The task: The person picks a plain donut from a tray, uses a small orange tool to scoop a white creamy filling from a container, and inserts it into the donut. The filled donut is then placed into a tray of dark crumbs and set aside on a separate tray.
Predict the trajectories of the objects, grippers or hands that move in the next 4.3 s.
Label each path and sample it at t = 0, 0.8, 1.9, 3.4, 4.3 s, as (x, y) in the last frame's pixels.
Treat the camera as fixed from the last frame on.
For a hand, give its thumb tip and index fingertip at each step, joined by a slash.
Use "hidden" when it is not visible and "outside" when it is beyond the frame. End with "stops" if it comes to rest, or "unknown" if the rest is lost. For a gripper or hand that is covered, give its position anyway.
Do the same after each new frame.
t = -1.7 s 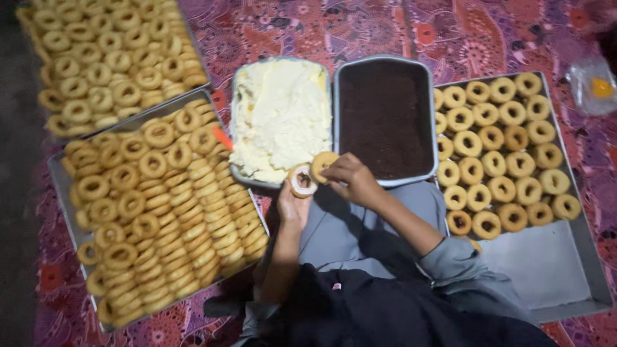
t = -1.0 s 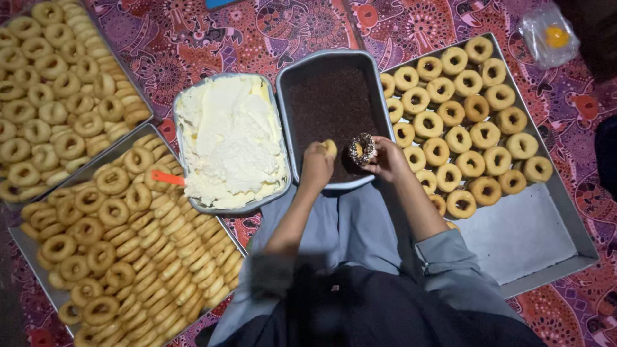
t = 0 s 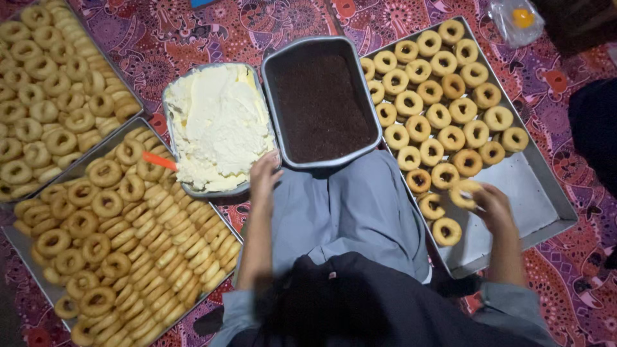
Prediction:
ring donut: (467, 194) (453, 268) stops
ring donut: hidden hidden (237, 224) (235, 205) (276, 179)
ring donut: hidden hidden (248, 223) (225, 160) (282, 155)
left hand: (273, 161)/(277, 152) (139, 296)/(151, 295) (247, 227)/(230, 222) (222, 214)/(229, 197) (258, 181)/(269, 168)
right hand: (476, 191)/(472, 184) (465, 238)/(466, 226) (274, 232)/(268, 213) (230, 176)/(225, 171) (288, 166)/(288, 158)

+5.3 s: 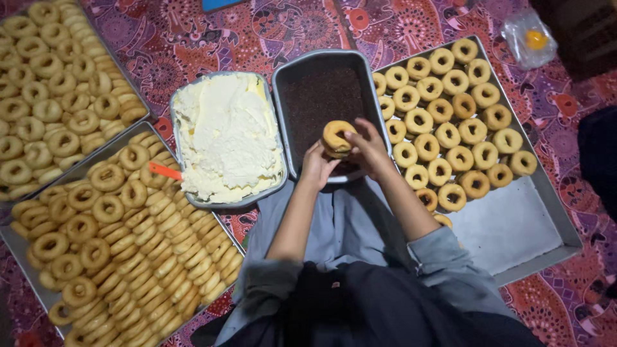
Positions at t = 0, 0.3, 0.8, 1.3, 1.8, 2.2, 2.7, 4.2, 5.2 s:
ring donut: (335, 149) (419, 179) hidden hidden hidden hidden hidden hidden hidden
ring donut: (339, 135) (432, 172) (466, 225) (462, 231) stops
ring donut: hidden hidden hidden (130, 199) (142, 187) (236, 250) (219, 234) (307, 153) (463, 184)
ring donut: (149, 181) (149, 181) (149, 181) (149, 181) (158, 188) (250, 223) (223, 177) (340, 144) (472, 177)
left hand: (323, 141)/(333, 134) (324, 155)/(323, 149) (230, 239)/(230, 233) (133, 197)/(136, 211) (161, 190)/(142, 193) (249, 240)/(240, 233) (211, 229)/(230, 218) (316, 162)/(310, 155) (309, 168)/(302, 154)
right hand: (348, 137)/(355, 124) (428, 178)/(432, 169) (464, 218)/(463, 216) (468, 202)/(476, 195) (319, 166)/(320, 156) (260, 217)/(259, 212) (237, 190)/(229, 184) (352, 142)/(349, 139) (474, 179)/(475, 176)

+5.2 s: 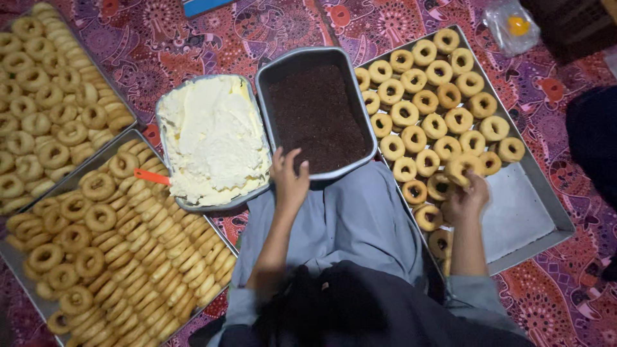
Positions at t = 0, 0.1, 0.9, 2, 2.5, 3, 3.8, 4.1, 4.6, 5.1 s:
ring donut: (467, 169) (494, 192) hidden (480, 207) stops
ring donut: hidden hidden (85, 185) (225, 264) (213, 235) (212, 223) (285, 173) (315, 151) (319, 145) (495, 176)
ring donut: (130, 165) (130, 165) (130, 165) (256, 232) (224, 214) (221, 188) (329, 149) (346, 140) (323, 134) (508, 169)
left hand: (304, 165)/(297, 151) (286, 181)/(281, 170) (121, 175)/(107, 179) (221, 241)/(240, 226) (207, 225)/(222, 210) (212, 222)/(221, 206) (284, 171)/(289, 164) (321, 157)/(318, 150) (310, 142)/(319, 132) (295, 179)/(287, 165)
right hand: (469, 170)/(470, 168) (496, 188)/(499, 187) (479, 205)/(492, 197) (247, 252)/(240, 234) (223, 224)/(210, 215) (220, 211)/(211, 203) (324, 157)/(325, 149) (358, 137)/(353, 133) (332, 132)/(346, 110) (515, 170)/(512, 169)

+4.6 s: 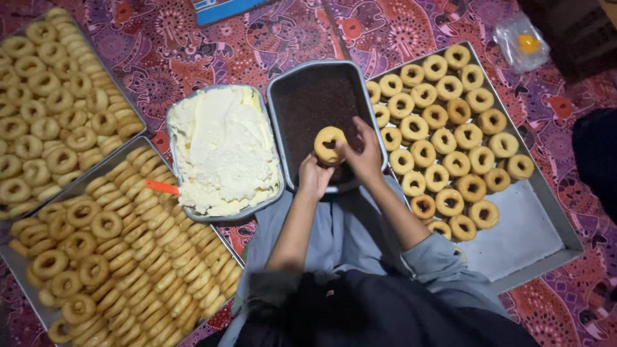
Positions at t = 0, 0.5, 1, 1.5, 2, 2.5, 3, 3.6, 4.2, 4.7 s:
ring donut: (328, 156) (503, 189) hidden hidden hidden hidden hidden hidden hidden hidden
ring donut: (331, 143) (518, 182) (512, 203) stops
ring donut: hidden hidden hidden hidden hidden hidden hidden (205, 244) (241, 226) (241, 224)
ring donut: hidden hidden hidden hidden hidden hidden (200, 239) (263, 238) (239, 170) (248, 167)
metal tray of tightly packed plain donuts: (123, 258) (123, 258) (128, 249) (112, 275) (107, 300) (122, 328) (115, 316) stops
left hand: (317, 150)/(326, 140) (302, 187)/(293, 173) (242, 245)/(223, 242) (218, 300)/(207, 297) outside outside (206, 249)/(195, 235) (216, 245)/(202, 242) (219, 230)/(232, 219) (219, 232)/(236, 217)
right hand: (341, 142)/(356, 120) (525, 183)/(523, 182) (515, 193)/(529, 201) (520, 188)/(544, 179) (463, 174)/(478, 159) (429, 176)/(435, 163) (334, 196)/(331, 187) (261, 225)/(252, 225) (252, 189)/(238, 182) (262, 186)/(249, 181)

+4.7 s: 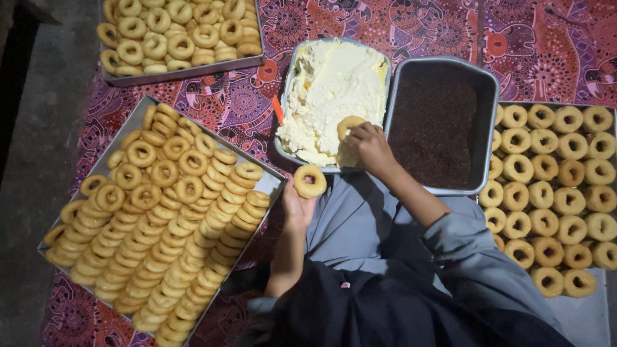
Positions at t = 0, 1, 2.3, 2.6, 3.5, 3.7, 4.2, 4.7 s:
ring donut: (309, 180) (328, 164) (401, 154) (417, 146) (530, 222) hidden hidden hidden
ring donut: (351, 129) (359, 126) (432, 158) (453, 155) (548, 217) outside (594, 272) (596, 276)
left hand: (288, 178)/(307, 171) (311, 166)/(323, 155) (396, 154)/(396, 152) (412, 146)/(412, 146) (416, 150)/(412, 126) (371, 152)/(368, 133) (249, 195)/(239, 187) (248, 185)/(238, 170)
right hand: (355, 153)/(346, 143) (353, 147)/(348, 134) (426, 166)/(424, 158) (465, 159)/(459, 148) (532, 231)/(546, 219) outside (599, 262)/(596, 259) (538, 213)/(571, 214)

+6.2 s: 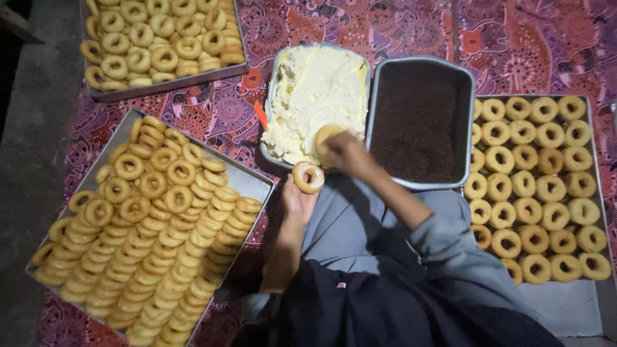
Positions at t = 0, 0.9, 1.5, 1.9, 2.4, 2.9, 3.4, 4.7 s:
ring donut: (308, 177) (315, 171) (382, 150) (393, 140) (423, 145) hidden hidden hidden
ring donut: (330, 140) (346, 133) (427, 146) (445, 136) (461, 139) (545, 300) (515, 285) (530, 314)
left hand: (289, 172)/(306, 161) (299, 174)/(310, 163) (377, 152)/(379, 150) (386, 137)/(388, 141) (408, 145)/(415, 144) (258, 182)/(250, 175) (253, 204)/(246, 192) (291, 226)/(299, 202)
right hand: (325, 156)/(324, 147) (332, 153)/(330, 140) (413, 156)/(415, 149) (437, 146)/(434, 135) (445, 146)/(444, 138) (542, 294)/(543, 289) (515, 277)/(536, 287) (333, 219)/(334, 204)

